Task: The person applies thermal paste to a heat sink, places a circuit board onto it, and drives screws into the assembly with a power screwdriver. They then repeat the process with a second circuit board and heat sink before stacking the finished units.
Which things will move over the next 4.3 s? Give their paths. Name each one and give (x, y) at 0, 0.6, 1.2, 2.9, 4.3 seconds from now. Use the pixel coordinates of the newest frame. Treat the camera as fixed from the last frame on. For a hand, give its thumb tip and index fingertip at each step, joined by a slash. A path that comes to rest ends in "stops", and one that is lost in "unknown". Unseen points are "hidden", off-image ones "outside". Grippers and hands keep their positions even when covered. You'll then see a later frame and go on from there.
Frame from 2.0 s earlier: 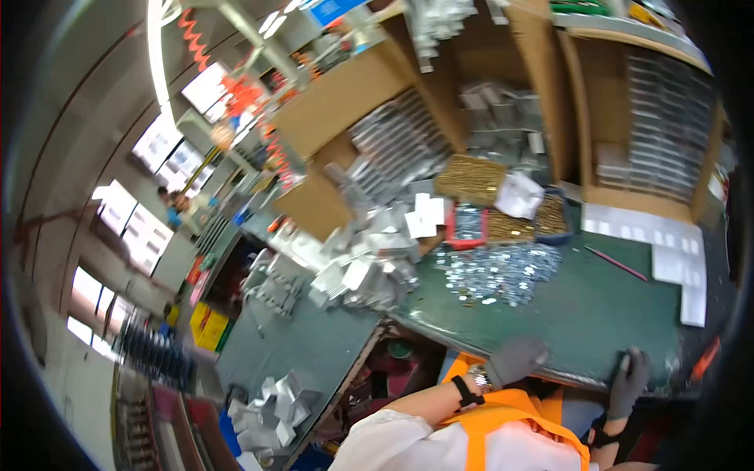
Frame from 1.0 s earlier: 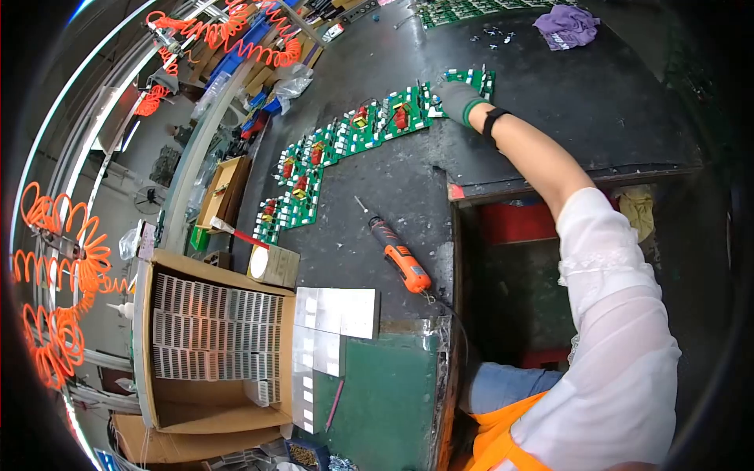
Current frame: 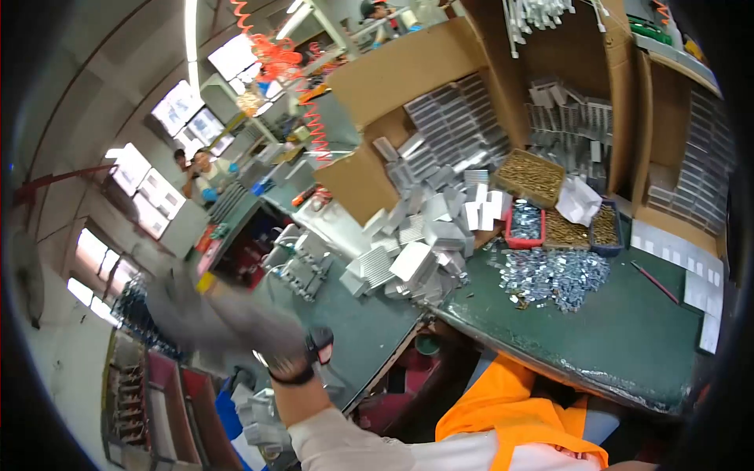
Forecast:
green circuit board: hidden (650, 330) (640, 328) (619, 326) (619, 326)
left hand: (285, 278)/(254, 262) (549, 360)/(577, 322) (584, 327)/(603, 305) (571, 225)/(566, 221) (603, 296)/(604, 302)

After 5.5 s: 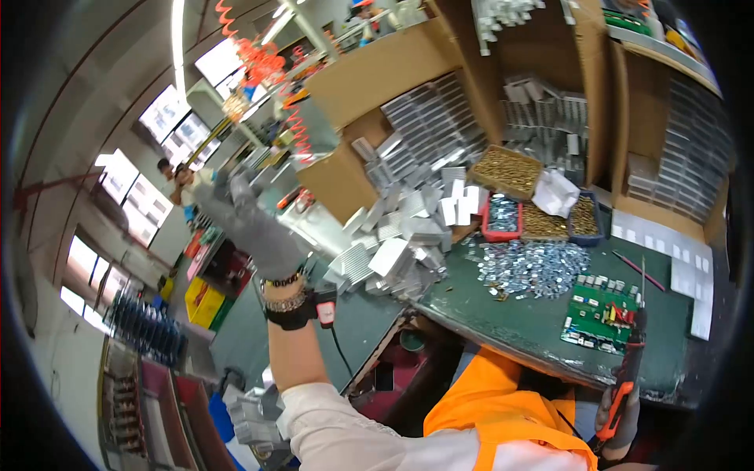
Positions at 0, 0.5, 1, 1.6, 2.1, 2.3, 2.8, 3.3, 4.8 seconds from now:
orange and black power screwdriver: (626, 377) (654, 416) (663, 425) (665, 431) (641, 405) (634, 380) (643, 365) (657, 355) (652, 352)
large aluminum heat sink: (701, 319) (701, 319) (703, 324) (707, 338) (574, 343) (509, 332) (541, 299) (620, 316) (623, 328)
brass screw: hidden (709, 314) hidden hidden hidden hidden hidden (703, 268) (697, 267)
left hand: (237, 191)/(220, 171) (629, 311)/(644, 285) (692, 346)/(693, 308) (700, 348)/(699, 330) (566, 351)/(583, 330) (504, 332)/(527, 329) (540, 334)/(538, 288) (599, 358)/(621, 290) (599, 362)/(624, 308)
right hand: (640, 390)/(616, 391) (657, 434)/(641, 413) unknown

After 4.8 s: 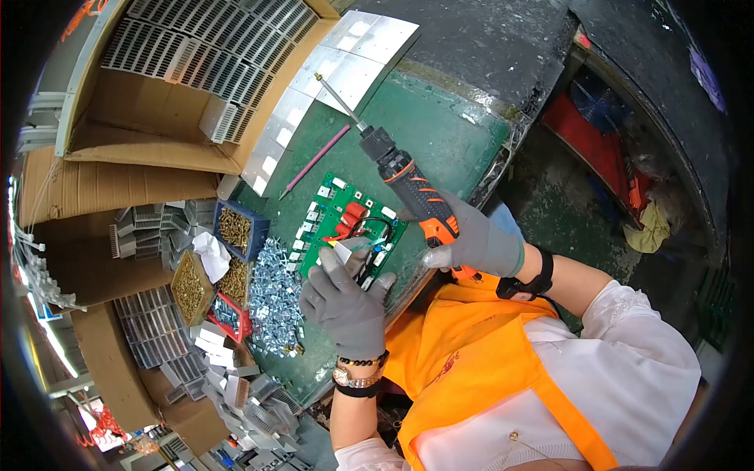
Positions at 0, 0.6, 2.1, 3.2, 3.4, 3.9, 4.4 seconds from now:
green circuit board: (349, 228) (349, 228) (349, 228) (295, 260) stops
orange and black power screwdriver: (415, 194) (393, 238) (404, 240) (437, 306) (421, 296) (423, 312) (413, 326)
large aluminum heat sink: (351, 253) (355, 267) (336, 285) (250, 262) stops
brass screw: (318, 77) hidden (296, 79) (309, 261) (294, 253) (284, 261) (282, 263)
left hand: (394, 280)/(323, 250) (390, 280)/(322, 256) (363, 299)/(296, 295) (276, 303)/(242, 239) (272, 301)/(241, 237) stops
right hand: (426, 264)/(414, 198) (398, 292)/(390, 230) (410, 299)/(396, 271) (466, 363)/(453, 302) (451, 353)/(436, 292) (455, 361)/(431, 324) (442, 377)/(421, 340)

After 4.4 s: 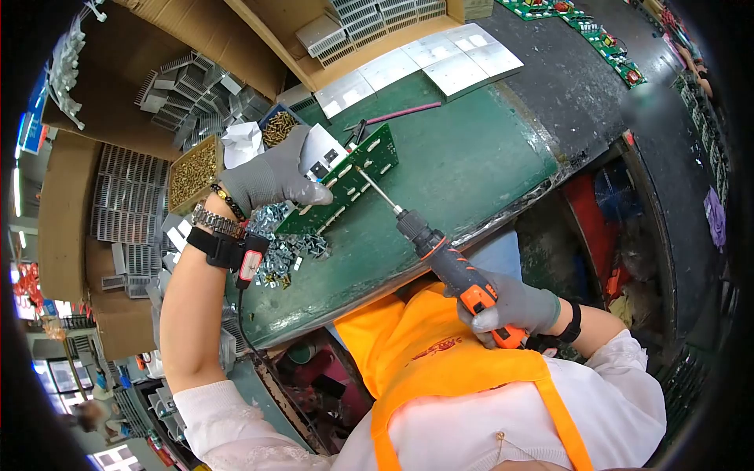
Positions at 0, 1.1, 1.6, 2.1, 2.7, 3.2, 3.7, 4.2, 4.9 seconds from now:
green circuit board: (344, 183) (345, 189) (323, 206) (323, 206) (323, 206) (323, 206) (323, 206) (328, 183) (331, 178)
orange and black power screwdriver: (457, 276) (433, 141) (396, 144) (394, 137) (391, 129) (388, 134) (389, 138) (462, 206) (401, 285)
large aluminum heat sink: (320, 152) (325, 159) (288, 180) (288, 180) (288, 180) (288, 180) (288, 180) (308, 145) (308, 144)
brass screw: hidden hidden hidden hidden hidden hidden (262, 33) (275, 111) (301, 210)
left hand: (329, 200)/(308, 134) (339, 212)/(321, 132) (260, 161)/(254, 152) (254, 165)/(253, 161) (237, 42)/(250, 56) (245, 32)/(252, 45) (320, 122)/(295, 104) (328, 176)/(313, 129) (327, 170)/(307, 126)
right hand: (474, 329)/(451, 296) (428, 220)/(427, 152) (390, 172)/(391, 157) (394, 169)/(393, 147) (408, 177)/(392, 119) (406, 184)/(390, 120) (406, 189)/(391, 123) (462, 299)/(458, 208) (417, 341)/(413, 282)

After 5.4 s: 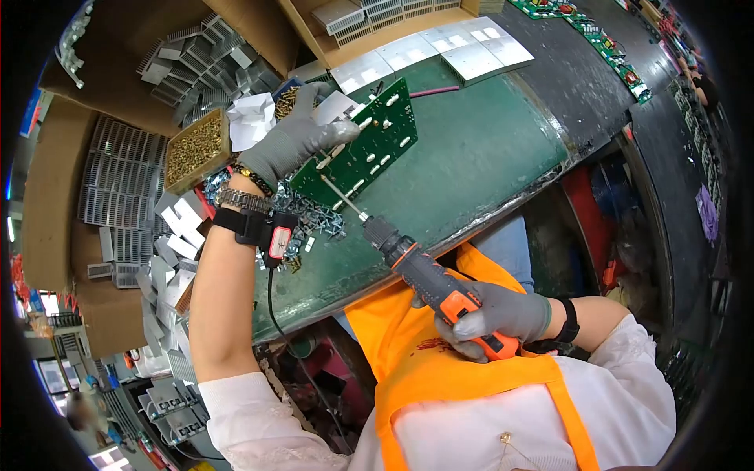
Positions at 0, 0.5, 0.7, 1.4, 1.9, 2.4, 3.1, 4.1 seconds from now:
green circuit board: (357, 148) (361, 149) (363, 151) (380, 187) (391, 210) stops
orange and black power screwdriver: (434, 286) (445, 281) (496, 225) (489, 151) (476, 137) (462, 144) (466, 143) (469, 143)
large aluminum heat sink: (336, 111) (341, 111) (349, 111) (358, 153) (363, 181) stops
left hand: (353, 133)/(333, 93) (361, 138)/(344, 98) (365, 143)/(343, 90) (382, 200)/(354, 123) (269, 162)/(263, 148) (265, 168)/(261, 163) (269, 160)/(265, 154) (255, 157)/(252, 151)
right hand: (459, 330)/(420, 306) (470, 337)/(441, 300) (508, 304)/(492, 245) (488, 237)/(470, 158) (485, 209)/(454, 149) (469, 214)/(447, 143) (480, 217)/(448, 149) (484, 224)/(454, 151)

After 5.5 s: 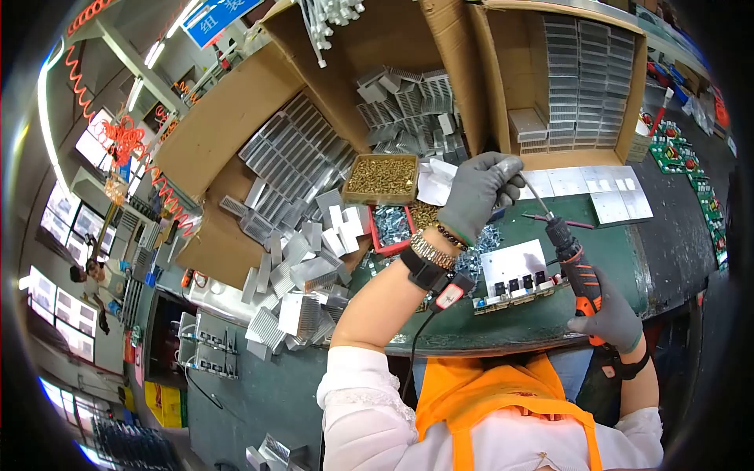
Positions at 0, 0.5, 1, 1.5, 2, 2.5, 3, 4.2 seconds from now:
orange and black power screwdriver: (580, 277) (580, 279) (583, 282) (584, 282) (592, 286) (591, 289) (591, 291) (600, 363)
small aluminum heat sink: hidden hidden hidden hidden (446, 174) (576, 256) (565, 262) (561, 259)
brass screw: hidden hidden (536, 170) (555, 165) (607, 158) (607, 159) (609, 161) (572, 267)
left hand: (515, 162)/(521, 168) (520, 165)/(520, 175) (370, 146)/(367, 144) (303, 196)/(300, 196) (434, 169)/(442, 142) (583, 242)/(590, 231) (570, 250)/(574, 244) (559, 288)/(563, 250)
right hand: (570, 325)/(586, 269) (572, 329)/(588, 270) (571, 333)/(582, 281) (566, 333)/(580, 284) (571, 333)/(576, 286) (571, 335)/(575, 287) (571, 337)/(575, 288) (589, 408)/(599, 364)

